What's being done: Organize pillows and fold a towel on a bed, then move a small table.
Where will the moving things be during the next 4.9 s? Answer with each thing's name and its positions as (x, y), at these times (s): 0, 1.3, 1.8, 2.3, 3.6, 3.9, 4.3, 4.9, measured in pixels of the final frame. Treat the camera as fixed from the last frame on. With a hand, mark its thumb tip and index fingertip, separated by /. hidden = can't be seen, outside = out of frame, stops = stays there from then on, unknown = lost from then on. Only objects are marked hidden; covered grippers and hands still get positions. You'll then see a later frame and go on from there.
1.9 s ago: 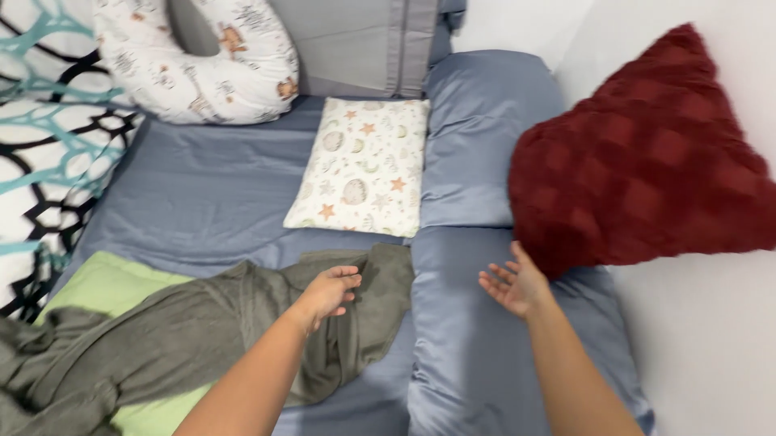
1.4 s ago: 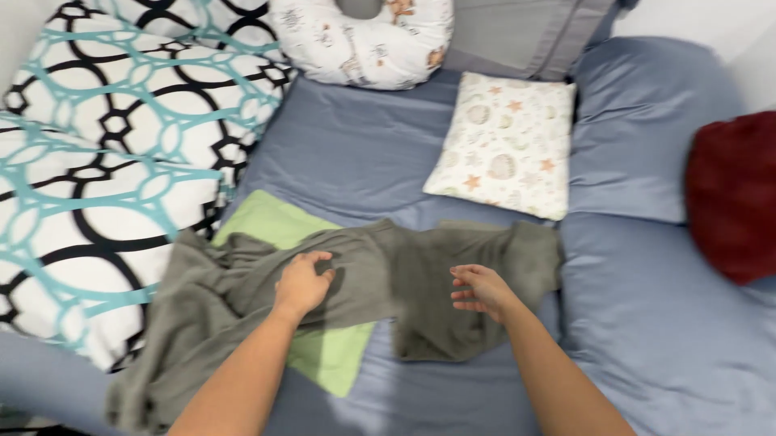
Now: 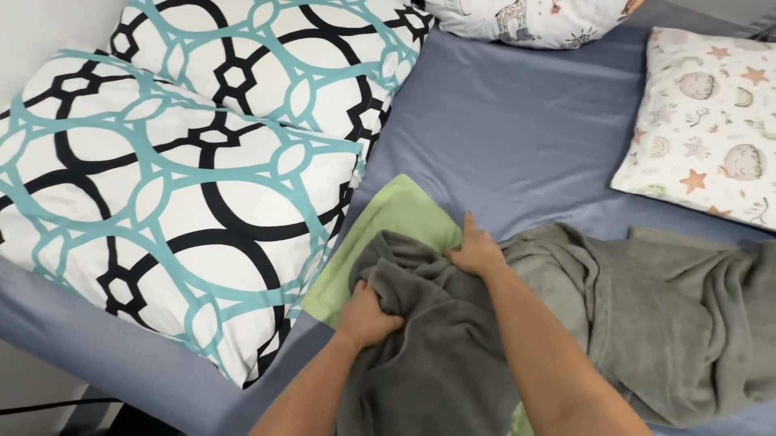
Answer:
small white pillow with green trim: (394, 224) (732, 329) outside outside (763, 147) stops
gray-green towel: (497, 327) (601, 270) (601, 270) (601, 270) outside outside outside outside
left hand: (400, 321)/(371, 259) (714, 281)/(691, 239) outside (749, 133)/(659, 139) (433, 339)/(450, 336) outside outside/(365, 402) outside
right hand: (446, 246)/(468, 209) outside outside outside outside/(570, 427) outside outside outside

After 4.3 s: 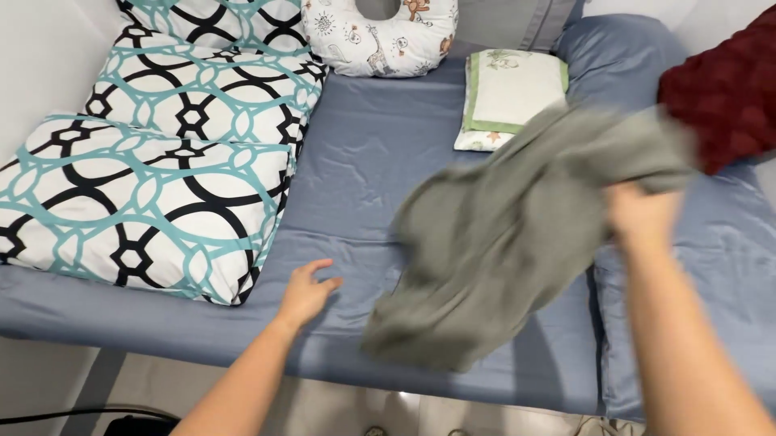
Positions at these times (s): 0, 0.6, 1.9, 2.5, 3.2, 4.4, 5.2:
gray-green towel: (521, 230) (377, 368) outside outside outside outside outside
left hand: (339, 281)/(331, 263) (323, 345)/(326, 349) outside outside outside unknown
right hand: (607, 165)/(621, 142) (453, 373)/(444, 376) outside outside outside outside outside

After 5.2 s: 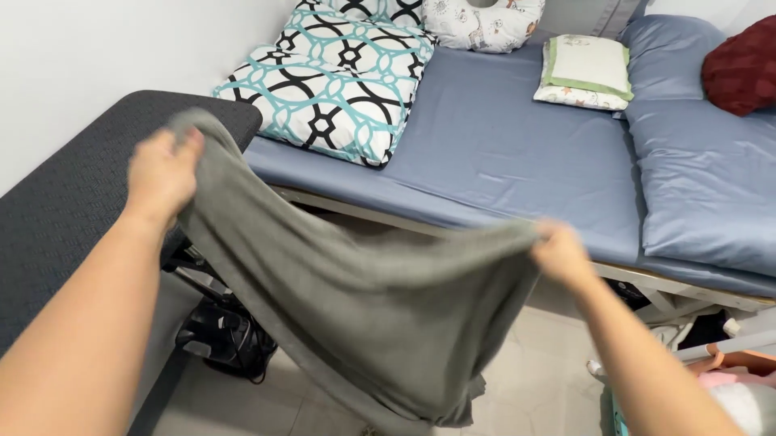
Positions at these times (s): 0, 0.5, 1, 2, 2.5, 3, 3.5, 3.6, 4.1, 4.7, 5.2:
gray-green towel: (370, 303) (416, 354) (411, 312) (425, 293) (409, 274) (399, 288) (407, 284) (411, 287) (415, 304) (421, 292) (408, 274)
left hand: (206, 147)/(195, 157) (370, 303)/(361, 263) (397, 186)/(415, 209) (389, 186)/(386, 185) (332, 189)/(329, 184) (385, 237)/(411, 193) (357, 256)/(373, 242) (339, 244)/(349, 234) (423, 258)/(441, 228) (373, 235)/(392, 208) (369, 195)/(370, 172)
right hand: (537, 245)/(525, 233) (475, 334)/(475, 324) (452, 299)/(444, 286) (516, 292)/(508, 287) (608, 241)/(602, 228) (464, 199)/(440, 189) (465, 231)/(473, 233) (478, 236)/(487, 238) (457, 274)/(453, 267) (488, 243)/(483, 234) (463, 255)/(454, 232)

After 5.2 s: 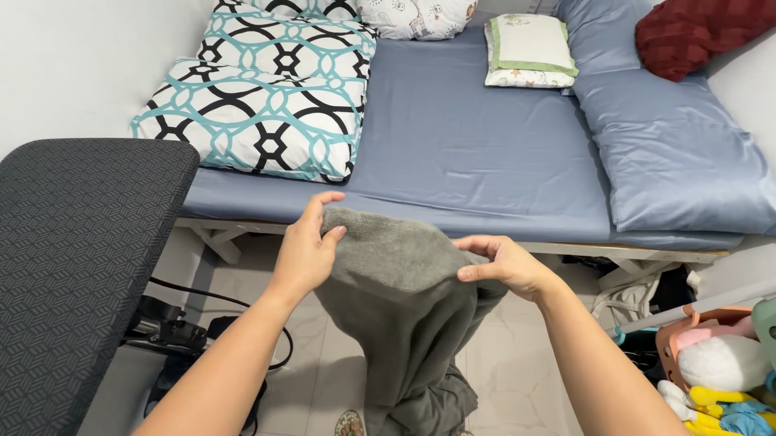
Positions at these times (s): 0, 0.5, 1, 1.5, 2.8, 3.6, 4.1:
gray-green towel: (406, 309) (414, 336) (405, 337) (406, 338) (367, 328) (369, 341) (368, 337)
left hand: (349, 230)/(345, 203) (416, 287)/(419, 285) (413, 258)/(411, 249) (414, 247)/(408, 238) (359, 231)/(356, 228) (356, 254)/(350, 245) (332, 210)/(331, 207)
right hand: (459, 276)/(445, 250) (455, 230)/(444, 232) (443, 229)/(434, 231) (430, 235)/(422, 231) (372, 248)/(362, 245) (358, 252)/(365, 267) (341, 297)/(339, 285)

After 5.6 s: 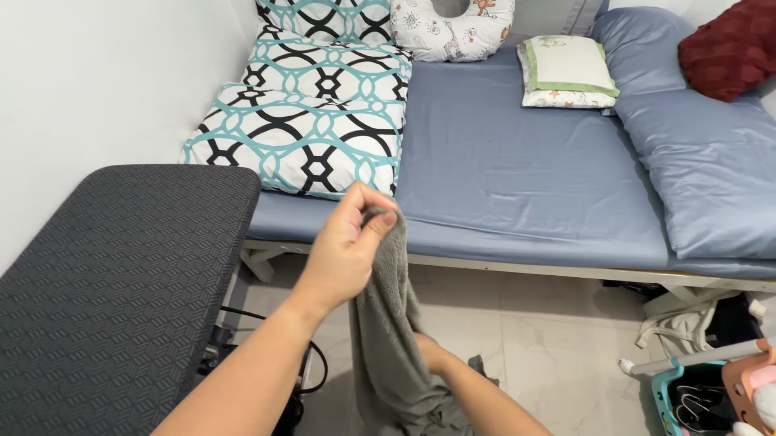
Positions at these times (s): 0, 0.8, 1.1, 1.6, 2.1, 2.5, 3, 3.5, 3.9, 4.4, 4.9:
gray-green towel: (390, 339) (421, 333) (444, 357) (427, 337) (416, 337) (439, 352) (464, 368) (472, 353) (496, 311) (458, 356) (503, 343)
left hand: (393, 219)/(389, 217) (354, 240)/(348, 240) (453, 281)/(447, 277) (404, 249)/(420, 242) (298, 302)/(299, 247) (263, 282)/(258, 273) (323, 332)/(316, 288) (307, 243)/(291, 241) (232, 147)/(240, 179) (216, 258)/(189, 257) (362, 238)/(371, 242)
right hand: (390, 346)/(383, 332) (559, 228)/(535, 216) (492, 226)/(477, 225) (456, 287)/(448, 273) (613, 241)/(608, 245) (724, 241)/(717, 233) (696, 283)/(681, 272) (687, 292)/(688, 279) outside outside (682, 216)/(694, 211)

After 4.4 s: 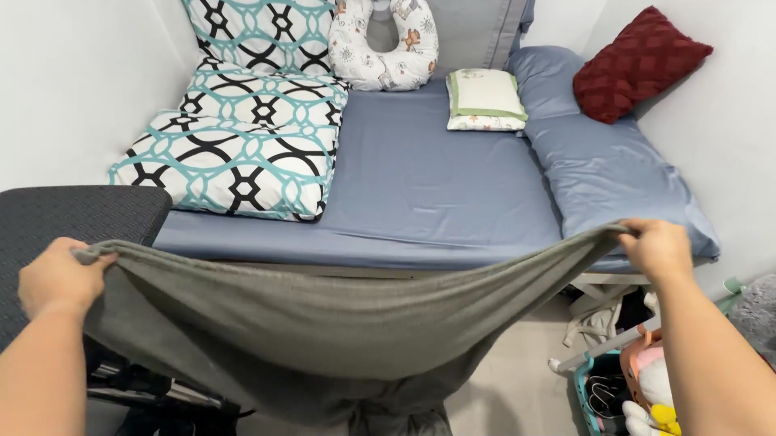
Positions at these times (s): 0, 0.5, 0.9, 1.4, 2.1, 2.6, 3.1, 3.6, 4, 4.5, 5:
gray-green towel: (346, 333) (387, 319) (393, 328) (393, 341) (352, 297) (328, 240) (367, 275) (368, 275) (387, 270) (319, 269) (332, 269)
left hand: (114, 254)/(85, 254) (259, 230)/(270, 234) (386, 245)/(392, 243) (406, 235)/(398, 236) (287, 176)/(293, 171) (175, 156)/(170, 160) (337, 199)/(337, 194) (357, 281)/(360, 259) (356, 320)/(365, 299) (270, 163)/(306, 166) (243, 178)/(279, 174)
right hand: (611, 241)/(616, 228) (530, 203)/(540, 199) (420, 240)/(429, 242) (400, 259)/(396, 249) (382, 351)/(384, 322) (441, 155)/(449, 140) (390, 253)/(401, 181) (364, 186)/(361, 183) (417, 195)/(412, 174) (422, 249)/(426, 248) (407, 249)/(413, 239)

